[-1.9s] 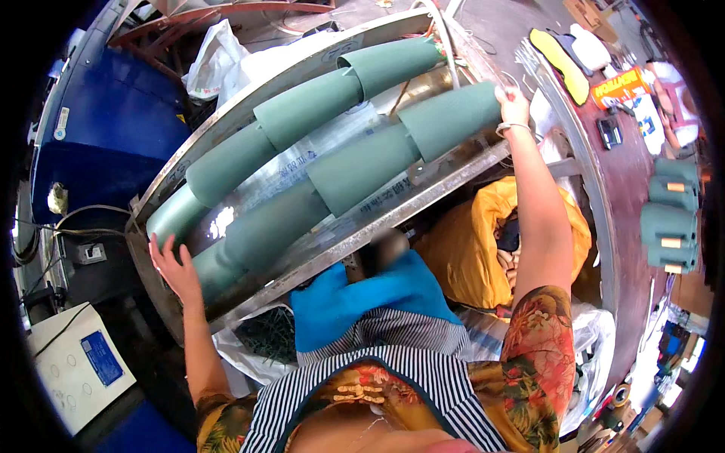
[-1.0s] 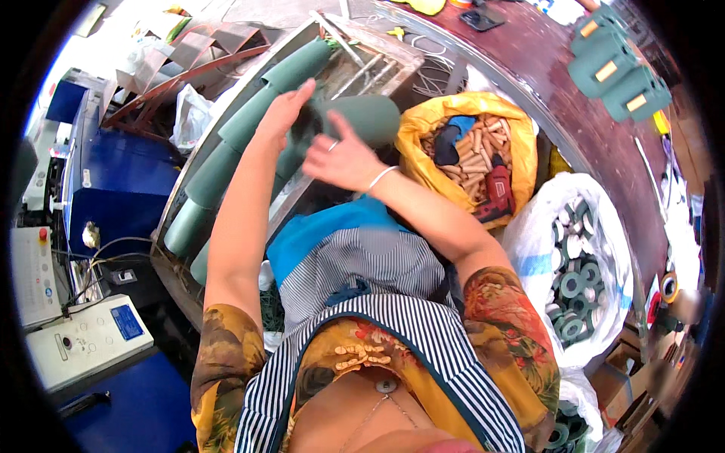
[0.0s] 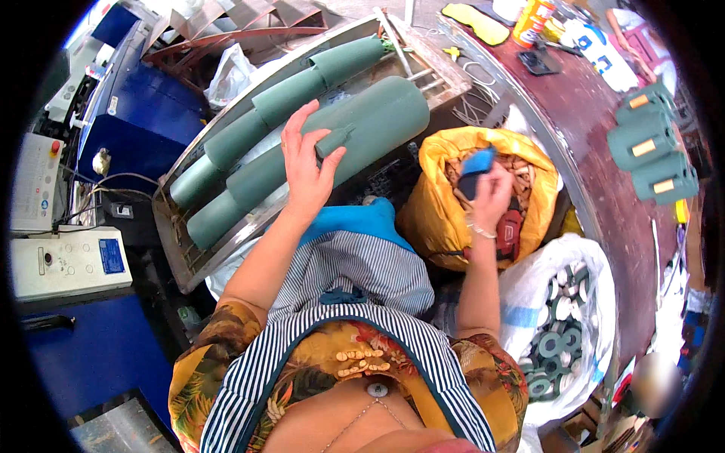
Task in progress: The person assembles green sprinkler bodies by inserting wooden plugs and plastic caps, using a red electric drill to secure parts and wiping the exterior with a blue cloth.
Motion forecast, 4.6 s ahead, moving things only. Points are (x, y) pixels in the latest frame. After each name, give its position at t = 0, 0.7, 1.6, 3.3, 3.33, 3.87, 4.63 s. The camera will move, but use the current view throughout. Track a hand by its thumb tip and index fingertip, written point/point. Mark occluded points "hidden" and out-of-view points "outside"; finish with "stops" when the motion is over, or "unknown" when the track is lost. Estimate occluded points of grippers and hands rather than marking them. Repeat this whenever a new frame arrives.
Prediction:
green plastic jug body: (368, 125) (367, 124) (319, 240) (356, 254) (355, 254) (345, 273) (341, 275)
blue and black cloth: (476, 172) (407, 144) (388, 172) (474, 200) stops
red electric drill: (509, 233) (509, 233) (509, 233) (526, 235) (525, 235) (373, 295) (359, 290)
left hand: (342, 149)/(327, 135) (369, 218)/(337, 206) (228, 209)/(248, 206) (308, 255)/(296, 252) (309, 256)/(296, 253) (316, 260)/(300, 260) (317, 260)/(303, 262)
right hand: (483, 175)/(487, 178) (438, 123)/(436, 110) (359, 221)/(373, 153) (534, 229)/(528, 226) (536, 236)/(529, 232) (446, 295)/(433, 286) (443, 281)/(433, 280)

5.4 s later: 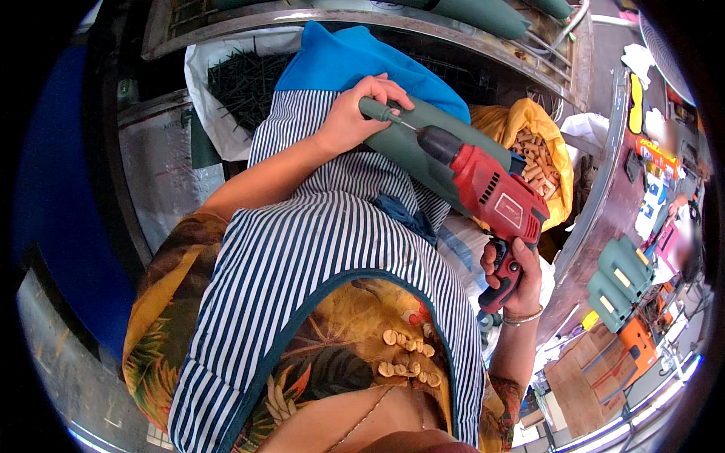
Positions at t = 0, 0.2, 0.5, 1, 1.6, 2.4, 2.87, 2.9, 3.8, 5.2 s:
green plastic jug body: (417, 147) (415, 152) (415, 149) (430, 152) (424, 129) (413, 129) (449, 168) (447, 169) (451, 167) (519, 124)
red electric drill: (498, 198) (494, 194) (489, 190) (514, 255) (497, 207) (504, 217) stops
wooden plug handle: hidden hidden hidden hidden hidden hidden (429, 162) (427, 163) (417, 141) (454, 118)
left hand: (398, 115)/(383, 104) (398, 114)/(383, 104) (403, 108)/(385, 100) (390, 107)/(382, 96) (370, 105)/(373, 91) (347, 43)/(356, 34) (401, 79)/(414, 97) (399, 79)/(412, 97) (396, 146)/(417, 123) (478, 141)/(483, 148)
right hand: (522, 238)/(500, 227) (516, 233)/(494, 221) (507, 239)/(489, 217) (518, 299)/(505, 274) (498, 214)/(495, 209) (514, 192)/(526, 189) (420, 176)/(443, 156) (418, 177)/(440, 157) (504, 282)/(502, 291) (528, 218)/(552, 217)

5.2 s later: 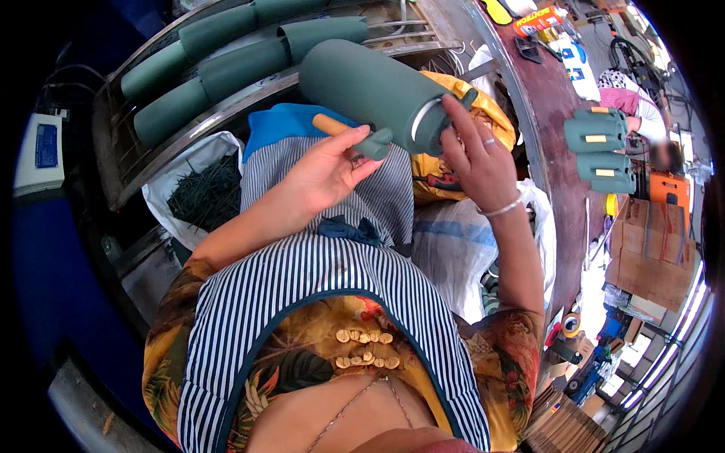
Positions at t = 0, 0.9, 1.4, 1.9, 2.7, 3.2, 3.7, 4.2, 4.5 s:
green plastic jug body: (374, 93) (382, 137) (342, 159) (287, 145) (397, 159) (392, 148) (426, 154) (592, 184) (592, 167)
wooden plug handle: (332, 126) (341, 65) (303, 116) (244, 111) (339, 81) (420, 203) (436, 225) (565, 202) (575, 191)
green and white plastic cap: (433, 125) hidden hidden hidden hidden (300, 128) (365, 118) (612, 190) (621, 174)
green plastic base ring: hidden hidden (477, 381) (404, 163) (472, 179) (424, 158) hidden hidden hidden
left hand: (357, 127)/(370, 131) (329, 96)/(328, 69) (287, 126)/(293, 104) (212, 137)/(207, 112) (299, 83)/(304, 82) (350, 160)/(362, 140) (403, 211)/(420, 207) (359, 140)/(377, 124) (281, 155)/(288, 134)
right hand: (439, 150)/(452, 133) (488, 270)/(494, 267) (477, 372)/(479, 385) (405, 173)/(423, 158) (459, 225)/(468, 173) (442, 138)/(416, 129) (440, 156)/(418, 143) (587, 197)/(579, 191) (587, 172)/(593, 176)

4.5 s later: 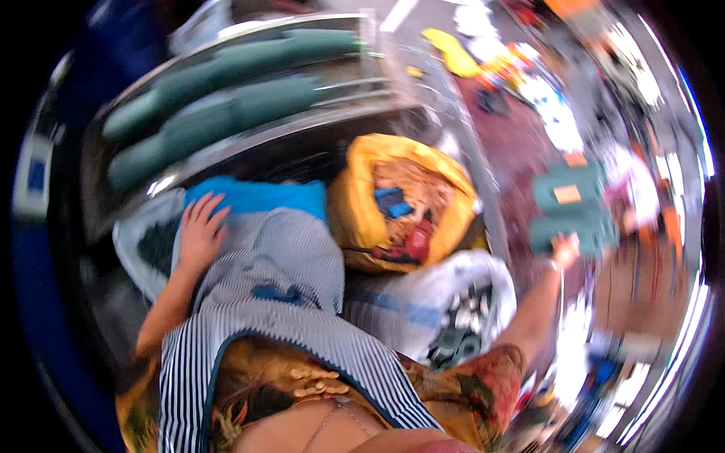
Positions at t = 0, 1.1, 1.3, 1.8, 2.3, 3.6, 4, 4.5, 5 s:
green plastic jug body: (275, 100) (275, 100) (287, 101) (306, 66) (299, 82) (285, 129) (300, 148) (287, 202) (295, 187)
blue and black cloth: (392, 203) (392, 203) (392, 203) (392, 203) (392, 203) (322, 85) (278, 250) (356, 138) (385, 168)
wooden plug handle: (544, 263) (585, 219) stops
left hand: (223, 230)/(228, 210) (245, 198)/(243, 187) (239, 189)/(236, 185) (178, 194)/(183, 191) (235, 96)/(233, 76) (283, 181)/(255, 165) (224, 149)/(244, 154) (204, 186)/(209, 179) (234, 216)/(226, 198)
right hand: (567, 233)/(574, 238) (335, 111)/(346, 101) (325, 88)/(338, 87) (343, 54)/(346, 46) (293, 114)/(288, 110) (331, 104)/(334, 84) (295, 153)/(257, 155) (367, 157)/(350, 135) (405, 191)/(407, 191)

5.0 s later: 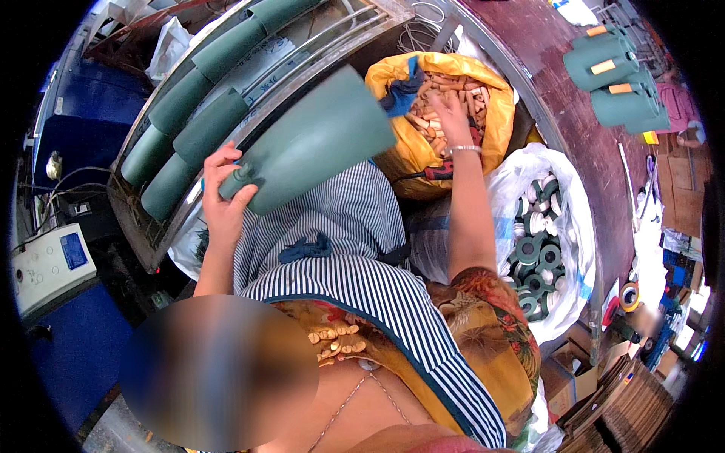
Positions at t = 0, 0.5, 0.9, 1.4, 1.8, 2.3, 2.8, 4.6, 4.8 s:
green plastic jug body: (315, 138) (314, 166) (312, 175) (313, 177) (292, 188) (295, 189) (291, 190) (286, 165) (284, 164)
blue and black cloth: (402, 91) (419, 91) stops
red electric drill: (439, 171) (477, 157) (475, 149) (394, 160) (342, 180) (332, 179) (319, 183) (286, 179) (281, 177)
left hand: (261, 189)/(245, 175) (254, 201)/(248, 195) (257, 197)/(249, 188) (269, 186)/(260, 180) (271, 185)/(263, 178) (273, 188)/(266, 179) (273, 190)/(266, 180) stops
right hand: (431, 104)/(433, 104) (467, 158)/(458, 160) (488, 150)/(481, 140) (475, 192)/(434, 190) (433, 183)/(406, 196) (422, 180)/(399, 194) (421, 180)/(397, 198) (414, 167)/(397, 191) (410, 165)/(395, 189)

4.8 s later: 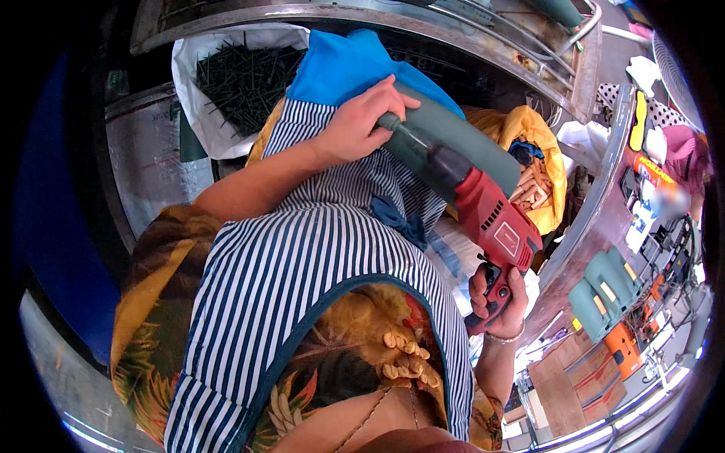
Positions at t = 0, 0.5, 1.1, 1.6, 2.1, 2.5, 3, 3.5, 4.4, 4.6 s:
green plastic jug body: (450, 139) (451, 141) (449, 167) (436, 148) (429, 140) (450, 159) (478, 192) (449, 156) (518, 201) (515, 191)
red electric drill: (495, 223) (490, 218) (493, 306) (526, 251) (497, 243) stops
wooden plug handle: hidden hidden hidden hidden hidden hidden (439, 186) (431, 116) (454, 184) (446, 174)
left hand: (389, 127)/(399, 117) (393, 125)/(401, 118) (395, 131)/(406, 126) (382, 111)/(388, 100) (367, 75)/(372, 91) (396, 53)/(421, 52) (426, 165)/(444, 157) (404, 118)/(419, 97) (473, 204)/(479, 203) (470, 198)/(478, 198)
right hand: (518, 267)/(486, 254) (509, 257)/(475, 251) (488, 306)/(469, 280) (502, 228)/(504, 215) (495, 185)/(500, 183) (543, 197)/(544, 195) (419, 195)/(444, 178) (545, 237)/(547, 235) (499, 268)/(538, 266) (480, 264)/(538, 277)

